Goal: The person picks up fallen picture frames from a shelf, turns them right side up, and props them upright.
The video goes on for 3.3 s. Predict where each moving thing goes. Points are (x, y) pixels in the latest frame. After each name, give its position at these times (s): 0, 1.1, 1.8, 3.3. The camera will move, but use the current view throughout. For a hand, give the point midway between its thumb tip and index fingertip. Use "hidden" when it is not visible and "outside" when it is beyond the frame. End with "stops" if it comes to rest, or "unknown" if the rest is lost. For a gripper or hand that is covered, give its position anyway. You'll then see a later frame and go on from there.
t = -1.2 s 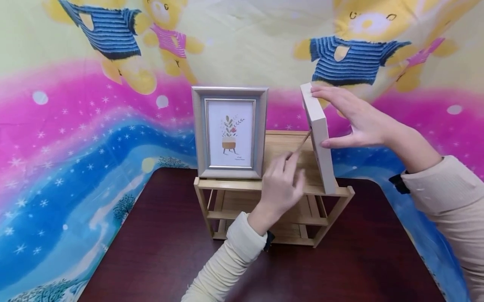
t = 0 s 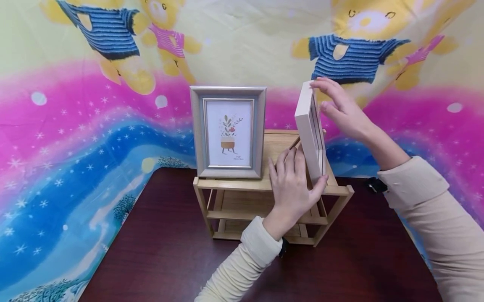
left hand: (318, 160) (311, 157) (300, 156) (288, 157)
right hand: (316, 92) (328, 95) (337, 103) (355, 113)

